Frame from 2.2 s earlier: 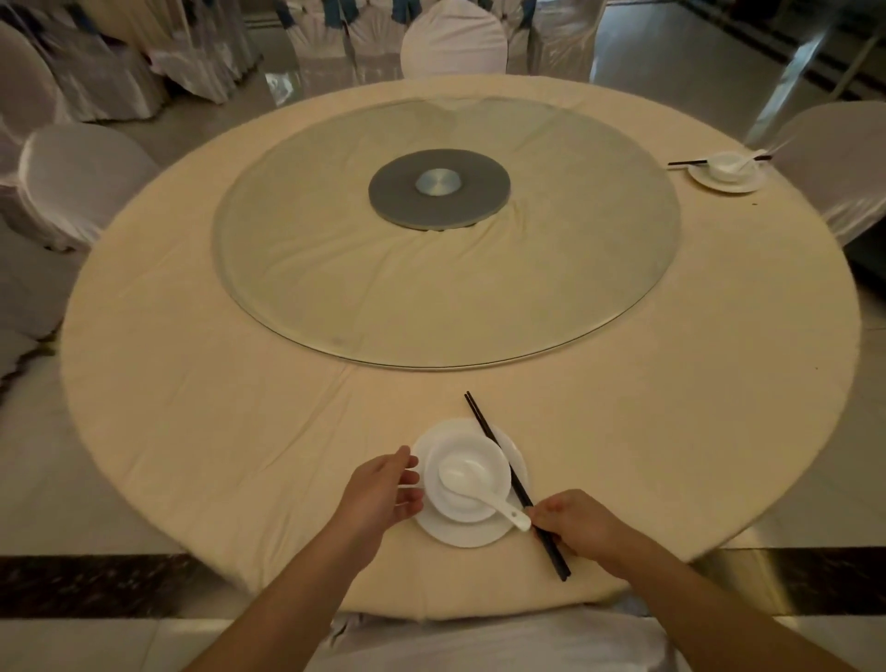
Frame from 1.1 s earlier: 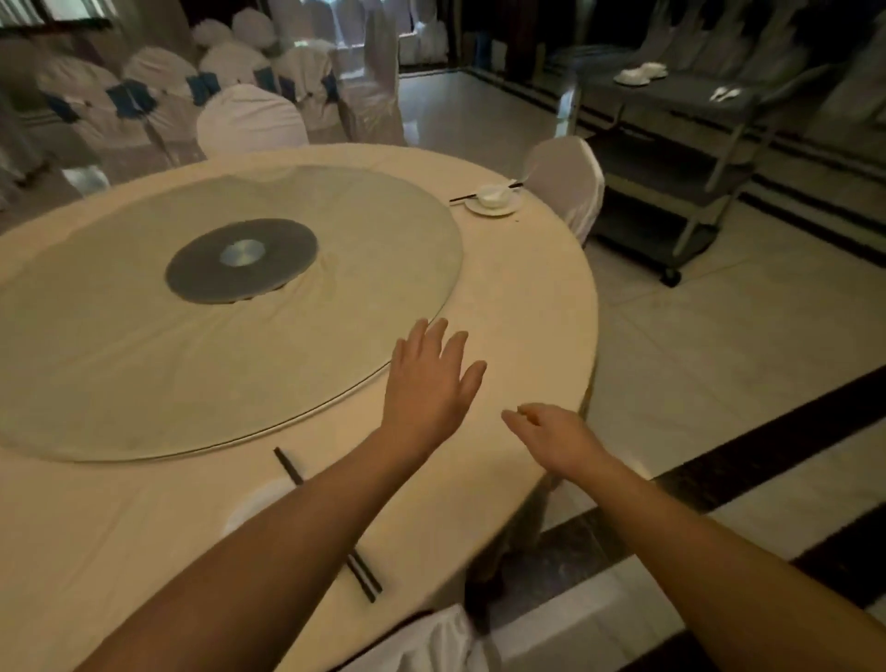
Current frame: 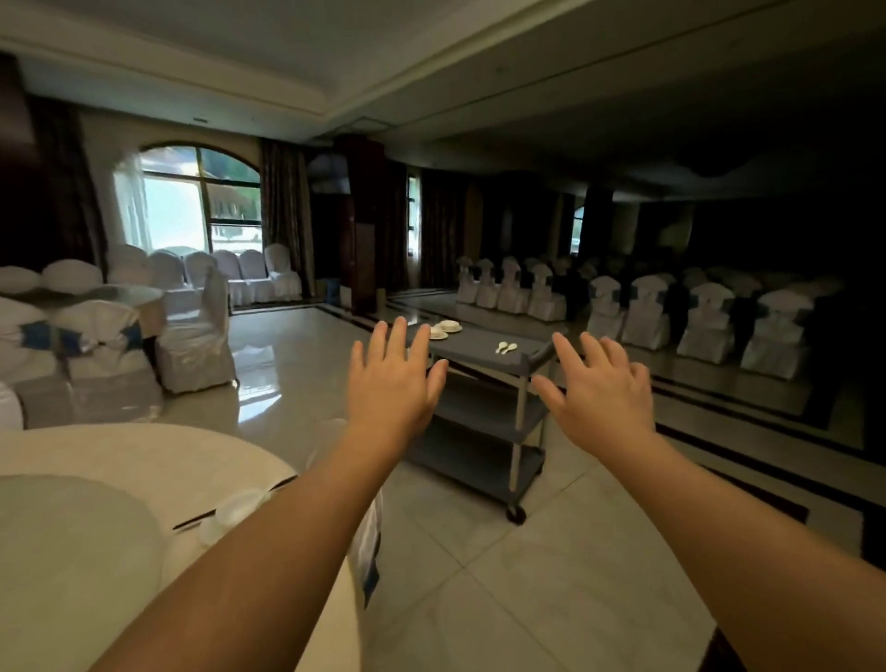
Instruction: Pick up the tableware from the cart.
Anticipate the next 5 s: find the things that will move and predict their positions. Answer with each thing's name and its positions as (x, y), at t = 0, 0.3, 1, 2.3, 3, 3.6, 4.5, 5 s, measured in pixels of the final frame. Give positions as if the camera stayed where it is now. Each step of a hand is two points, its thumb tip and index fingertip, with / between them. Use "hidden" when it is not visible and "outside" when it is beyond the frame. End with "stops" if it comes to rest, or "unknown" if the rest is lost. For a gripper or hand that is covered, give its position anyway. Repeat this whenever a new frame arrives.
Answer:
white plate with bowl: (436, 334) (436, 334) (436, 334) (436, 334) (433, 333) (457, 334) (474, 339) (474, 340)
left hand: (438, 363)/(420, 323) (465, 348)/(451, 319) (454, 303)/(443, 288) (430, 307)/(425, 305) (430, 330)/(423, 335) (453, 331)/(450, 336) (471, 337)/(468, 342) (471, 334)/(469, 342)
right hand: (537, 373)/(560, 328) (523, 354)/(540, 322) (493, 304)/(502, 286) (454, 306)/(463, 309) (442, 331)/(452, 341) (466, 335)/(474, 343) (486, 338)/(491, 346) (500, 351)/(507, 350)

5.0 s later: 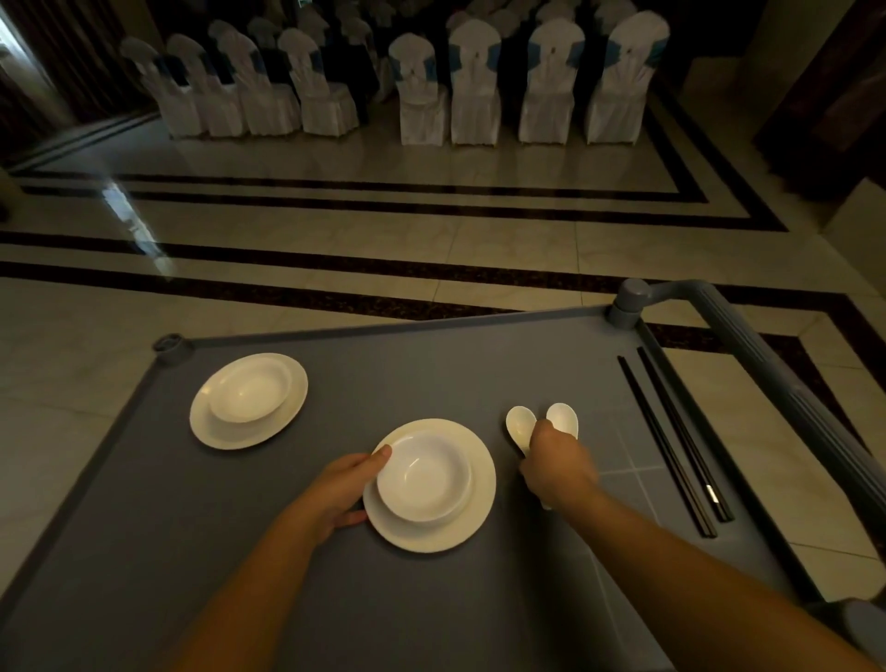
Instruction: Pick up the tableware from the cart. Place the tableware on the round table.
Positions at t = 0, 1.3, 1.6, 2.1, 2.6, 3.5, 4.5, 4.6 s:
white plate with bowl: (428, 484) (429, 484) (432, 482) (431, 481) (429, 482) (109, 636) hidden hidden
white ceramic spoon: (525, 436) (644, 405) (622, 411) (544, 380) (473, 426) (203, 470) hidden hidden
pair of black chopsticks: (666, 445) (666, 445) (669, 440) (556, 412) (497, 459) (164, 588) hidden hidden
left hand: (389, 445)/(383, 457) (391, 454)/(380, 459) (393, 453)/(384, 459) (392, 451)/(383, 456) (396, 468)/(390, 463) (49, 640)/(70, 611) unknown
right hand: (530, 458)/(541, 435) (649, 439)/(660, 439) (637, 434)/(645, 438) (520, 408)/(526, 412) (445, 455)/(472, 452) (153, 548)/(204, 520) unknown

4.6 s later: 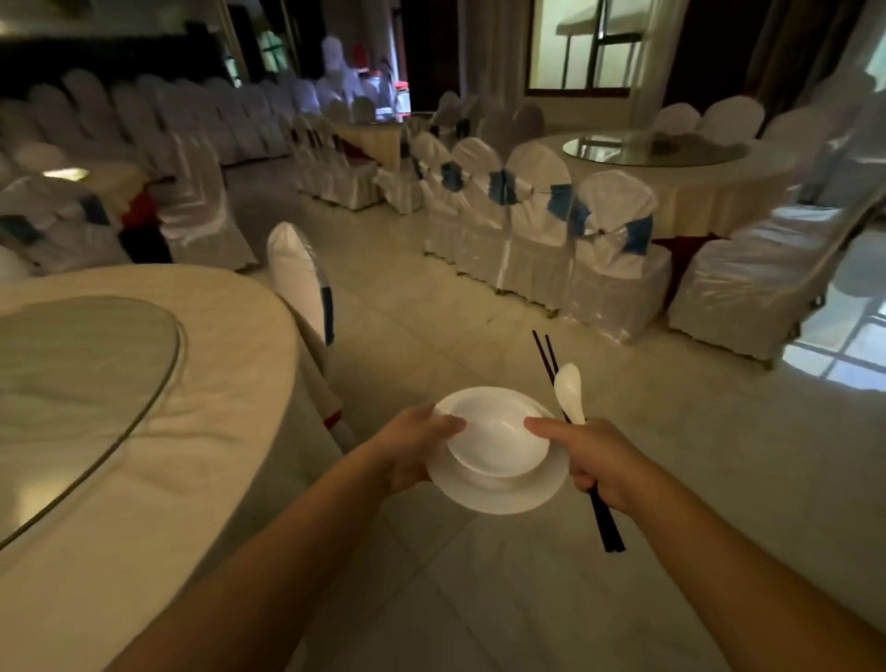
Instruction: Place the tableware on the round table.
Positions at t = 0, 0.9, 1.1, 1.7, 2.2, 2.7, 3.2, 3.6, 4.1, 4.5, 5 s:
white plate with bowl: (497, 448) (398, 243) (391, 228) (296, 206) (229, 247) (223, 289) (237, 306) (235, 311) (234, 294) stops
white ceramic spoon: (570, 396) (426, 198) (414, 189) (295, 173) (209, 224) (204, 280) (211, 298) (209, 300) (213, 262) (210, 266) (229, 293)
pair of black chopsticks: (577, 442) (436, 221) (424, 208) (316, 181) (234, 221) (212, 268) (228, 284) (223, 285) (230, 249) (234, 263) (242, 270)
left hand: (465, 422)/(465, 411) (375, 225)/(370, 232) (371, 212)/(365, 219) (277, 205)/(274, 214) (215, 252)/(210, 258) (228, 288)/(224, 302) (233, 308)/(229, 322) (227, 315)/(223, 334) (211, 264)/(215, 267) (220, 280)/(225, 280) (231, 287)/(231, 290)
right hand: (528, 422)/(542, 439) (409, 216)/(421, 230) (401, 204)/(409, 216) (296, 186)/(301, 194) (222, 234)/(230, 242) (222, 283)/(225, 288) (225, 297)/(228, 305) (221, 298)/(221, 305) (235, 259)/(240, 263) (223, 267)/(231, 269) (234, 285)/(237, 287)

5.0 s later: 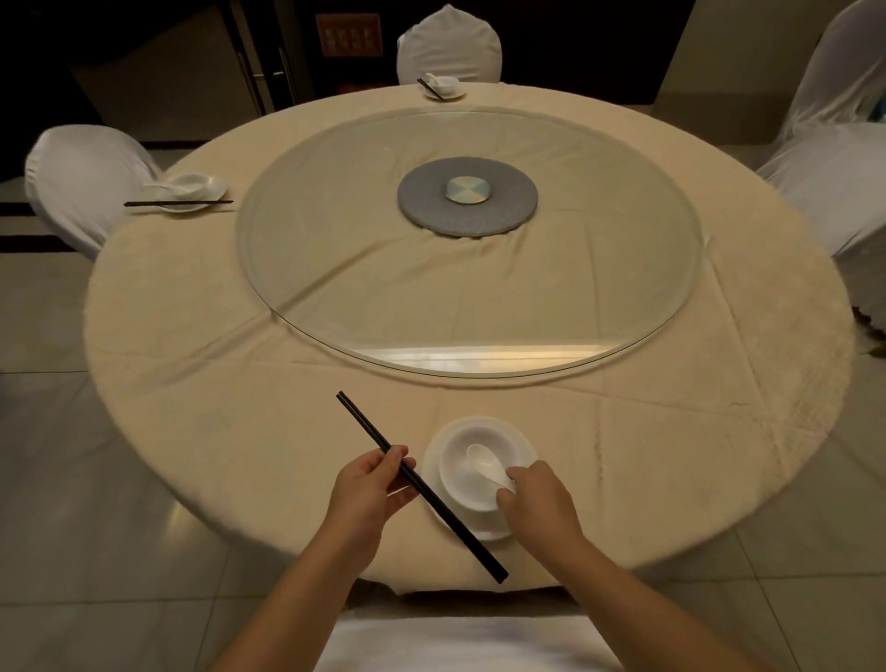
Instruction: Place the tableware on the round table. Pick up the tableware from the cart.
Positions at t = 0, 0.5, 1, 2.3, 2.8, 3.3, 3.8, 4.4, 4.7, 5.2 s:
pair of black chopsticks: (422, 486) (444, 509) (463, 509) (523, 467) (526, 475) (481, 489) hidden hidden hidden hidden
left hand: (398, 450)/(411, 453) (417, 465)/(431, 469) (435, 463)/(450, 469) (451, 463)/(455, 466) (434, 460)/(441, 461) (19, 429)/outside unknown
right hand: (505, 485)/(509, 493) (498, 488)/(508, 503) (466, 519)/(476, 541) (531, 484)/(541, 505) (538, 474)/(550, 497) (296, 340)/(317, 325) outside outside outside outside

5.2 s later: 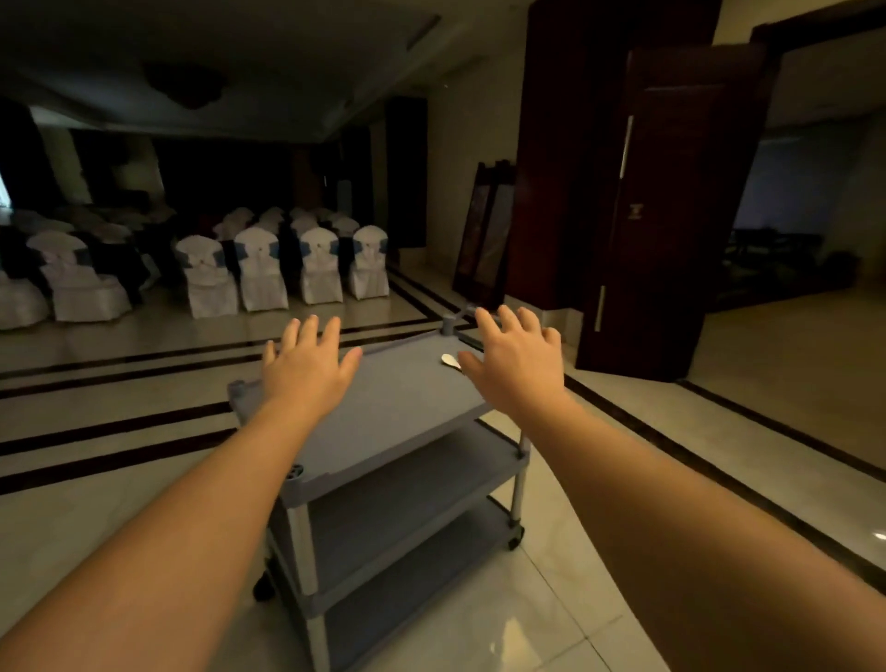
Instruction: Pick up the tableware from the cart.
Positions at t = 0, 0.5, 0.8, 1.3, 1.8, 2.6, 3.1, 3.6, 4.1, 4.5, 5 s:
white plate with bowl: (321, 388) (321, 388) (321, 388) (313, 387) (310, 401) (400, 386) (409, 385) stops
white ceramic spoon: (451, 362) (451, 362) (451, 362) (451, 362) (451, 362) (451, 362) (451, 362) (451, 362) (460, 360) (479, 342) (473, 353)
left hand: (356, 346)/(331, 315) (364, 315)/(342, 298) (333, 332)/(309, 320) (298, 370)/(269, 388) (300, 380)/(287, 396) (394, 368)/(386, 378) (403, 368)/(398, 377) (401, 367)/(391, 379) stops
right hand: (461, 346)/(480, 302) (446, 296)/(454, 273) (408, 304)/(414, 294) (339, 357)/(351, 360) (326, 379)/(331, 386) (415, 364)/(419, 371) (422, 363)/(426, 371) (452, 365)/(463, 363) (462, 367)/(462, 366) (483, 348)/(487, 348) (482, 356)/(484, 357)

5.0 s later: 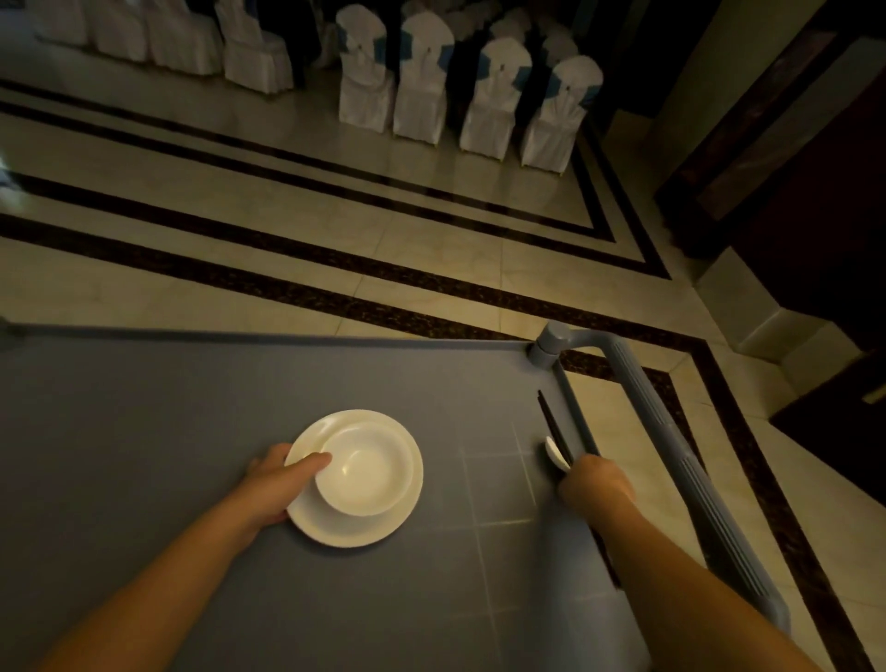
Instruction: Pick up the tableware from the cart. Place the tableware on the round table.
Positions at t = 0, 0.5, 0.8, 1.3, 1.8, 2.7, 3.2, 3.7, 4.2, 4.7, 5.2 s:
white plate with bowl: (354, 477) (358, 477) (356, 476) (357, 481) (203, 517) hidden hidden hidden hidden hidden hidden
white ceramic spoon: (556, 454) (514, 421) (438, 431) (434, 433) (288, 413) hidden hidden hidden hidden hidden hidden
pair of black chopsticks: (579, 485) (509, 463) (439, 475) (435, 477) (304, 463) hidden hidden hidden hidden hidden hidden
left hand: (327, 454)/(308, 452) (323, 455)/(307, 452) (320, 456)/(307, 451) (325, 466)/(316, 463) (132, 536)/(110, 519) unknown
right hand: (570, 483)/(576, 481) (484, 459)/(491, 464) (394, 449)/(413, 471) (393, 455)/(411, 471) (236, 470)/(269, 463) unknown

